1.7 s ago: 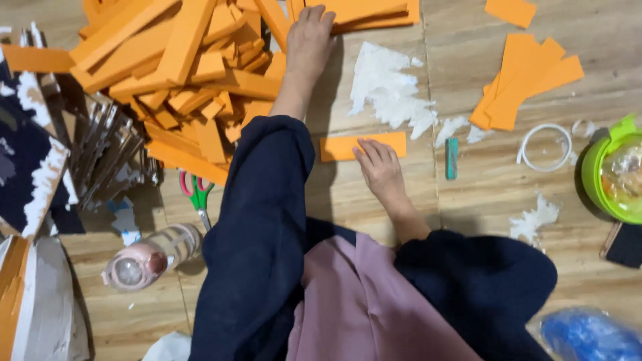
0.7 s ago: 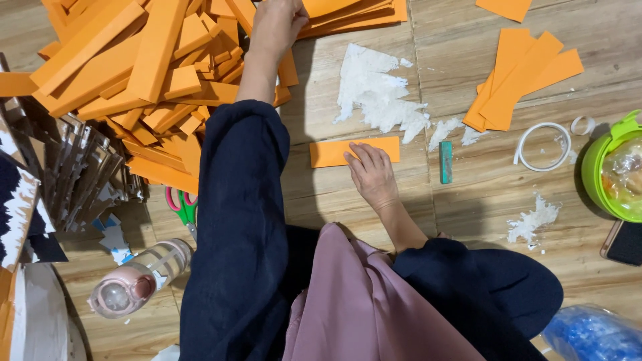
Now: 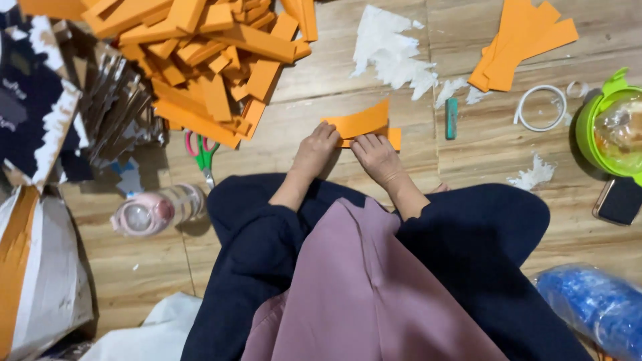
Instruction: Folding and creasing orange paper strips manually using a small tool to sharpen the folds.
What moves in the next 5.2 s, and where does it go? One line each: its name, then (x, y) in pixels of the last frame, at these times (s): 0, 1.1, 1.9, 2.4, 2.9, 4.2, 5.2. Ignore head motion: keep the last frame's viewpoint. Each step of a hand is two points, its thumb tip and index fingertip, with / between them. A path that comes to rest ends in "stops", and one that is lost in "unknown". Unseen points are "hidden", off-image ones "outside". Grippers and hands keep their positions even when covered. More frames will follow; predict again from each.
orange paper strip: (365, 139) (347, 151) (359, 148) (359, 148) (351, 152) (350, 154) (357, 144)
orange paper strip: (357, 121) (346, 145) (358, 149) (357, 149) (351, 153) (356, 153) (335, 145)
left hand: (335, 137)/(335, 136) (323, 148)/(318, 139) (329, 152)/(322, 139) (333, 153)/(329, 139) (358, 157)/(357, 151) (363, 154)/(357, 147) (331, 146)/(329, 144)
right hand: (349, 142)/(355, 144) (351, 161)/(343, 143) (385, 144)/(392, 131) (380, 147)/(383, 133) (371, 148)/(377, 146) (382, 134)/(375, 141) (378, 147)/(372, 145)

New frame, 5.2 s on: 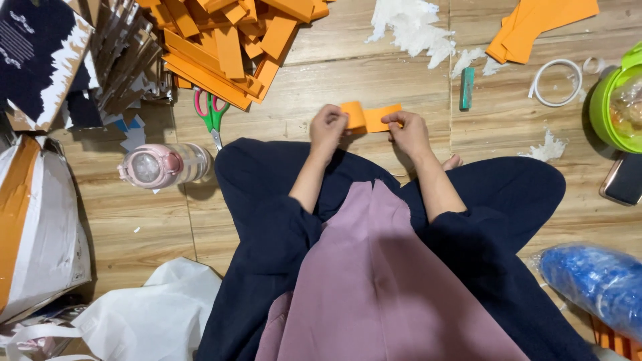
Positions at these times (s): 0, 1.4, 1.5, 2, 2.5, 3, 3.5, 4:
orange paper strip: (369, 120) (365, 103) (365, 100) (368, 100) (365, 106) stops
orange paper strip: (351, 113) outside stops
left hand: (345, 118)/(343, 117) (345, 107)/(357, 81) (344, 107)/(356, 81) (340, 106)/(356, 80) (344, 108)/(359, 83) (349, 106)/(361, 87) stops
right hand: (391, 123)/(385, 121) (393, 107)/(391, 102) (393, 108)/(390, 102) (397, 107)/(402, 90) (369, 110)/(363, 92) (373, 104)/(371, 101) stops

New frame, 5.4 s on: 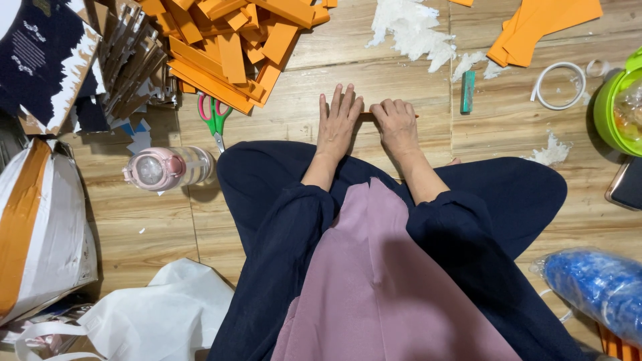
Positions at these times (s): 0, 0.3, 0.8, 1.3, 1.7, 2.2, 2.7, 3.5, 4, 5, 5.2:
orange paper strip: (368, 116) (368, 116) (368, 117) (368, 117) (368, 117) (364, 118) (369, 119) (380, 110) stops
left hand: (352, 113)/(360, 98) (351, 114)/(360, 99) (351, 114)/(360, 99) (352, 114)/(359, 100) (353, 115)/(356, 113) (352, 117)/(359, 109) (351, 122)/(350, 124) (350, 120)/(347, 122) (348, 120)/(347, 124) (388, 156)/(388, 117) (389, 156)/(387, 116)
right hand: (375, 112)/(372, 110) (375, 113)/(372, 110) (375, 113)/(372, 110) (375, 114)/(372, 111) (376, 114)/(371, 108) (370, 112)/(369, 112) (381, 121)/(376, 117) (374, 118)/(379, 118) (376, 119)/(381, 120) (402, 120)/(407, 117) (406, 118)/(408, 114)

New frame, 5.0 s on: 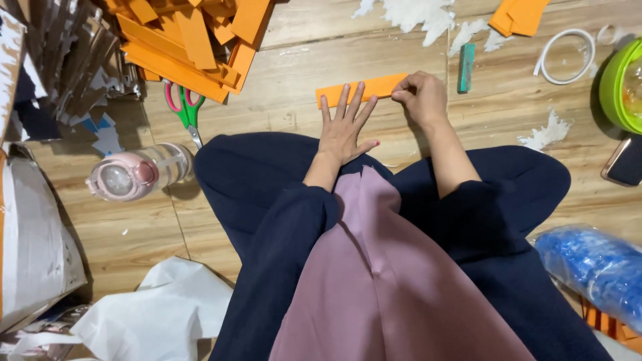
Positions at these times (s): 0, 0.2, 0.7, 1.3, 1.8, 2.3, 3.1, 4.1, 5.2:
orange paper strip: (363, 89) (363, 90) (362, 90) (362, 88) (359, 90) (348, 60) (352, 78) (355, 75) (342, 81)
small teal rectangular tool: (466, 68) (466, 68) (466, 68) (466, 68) (466, 68) (466, 68) (458, 72) (365, 30) (361, 77)
left hand: (378, 141)/(376, 96) (379, 140)/(375, 96) (380, 140)/(375, 95) (369, 133)/(372, 94) (325, 114)/(321, 96) (327, 69)/(321, 29) (364, 115)/(354, 55) (357, 119)/(347, 49) (355, 129)/(332, 62)
right hand: (393, 97)/(397, 94) (397, 94)/(399, 90) (405, 90)/(407, 87) (364, 124)/(373, 95) (371, 125)/(400, 89) (375, 104)/(375, 108) (455, 77)/(460, 66) (365, 33)/(367, 24) (350, 82)/(350, 74)

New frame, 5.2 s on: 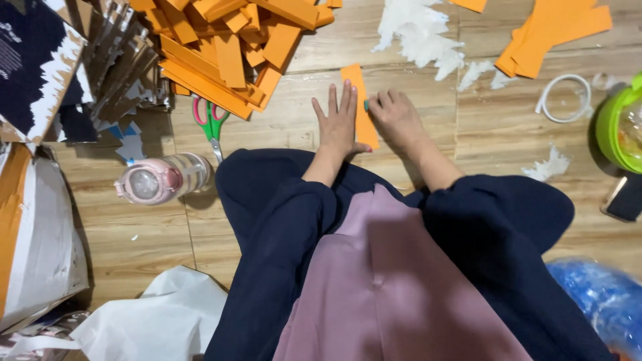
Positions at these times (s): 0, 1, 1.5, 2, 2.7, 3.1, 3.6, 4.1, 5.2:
small teal rectangular tool: (379, 104) (400, 134) (400, 134) (400, 134) (400, 134) (400, 134) (400, 134) (400, 134) (420, 124)
left hand: (370, 150)/(354, 89) (370, 148)/(348, 110) (366, 146)/(349, 111) (373, 146)/(363, 111) (373, 145)/(363, 110) (373, 146)/(363, 110) (373, 145)/(362, 111) (373, 146)/(361, 110) (349, 107)/(362, 96)
right hand: (371, 107)/(372, 100) (389, 144)/(398, 110) (390, 149)/(412, 110) (383, 140)/(407, 104) (384, 137)/(407, 102) (383, 137)/(406, 102) (383, 137)/(405, 103) (382, 137)/(405, 103) (404, 127)/(436, 99)

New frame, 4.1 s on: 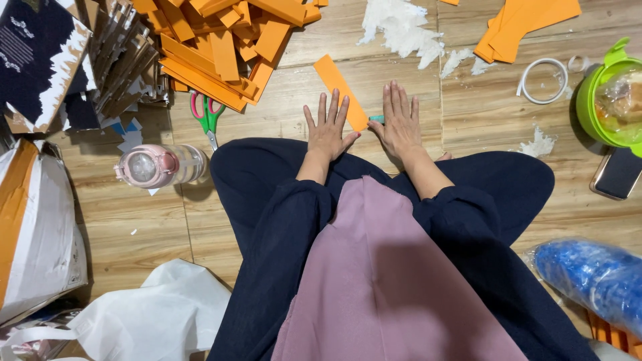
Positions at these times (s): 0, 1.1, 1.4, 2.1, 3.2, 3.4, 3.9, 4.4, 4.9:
orange paper strip: (340, 93) (346, 101) (346, 100) hidden (208, 47) stops
small teal rectangular tool: (385, 119) (404, 109) (406, 105) (395, 105) (442, 98) stops
left hand: (360, 132)/(347, 98) (335, 96)/(346, 85) (339, 108)/(339, 98) unknown
right hand: (367, 121)/(387, 87) (388, 112)/(417, 83) (392, 109)/(422, 81) (380, 114)/(402, 80) (381, 91)/(402, 61) stops

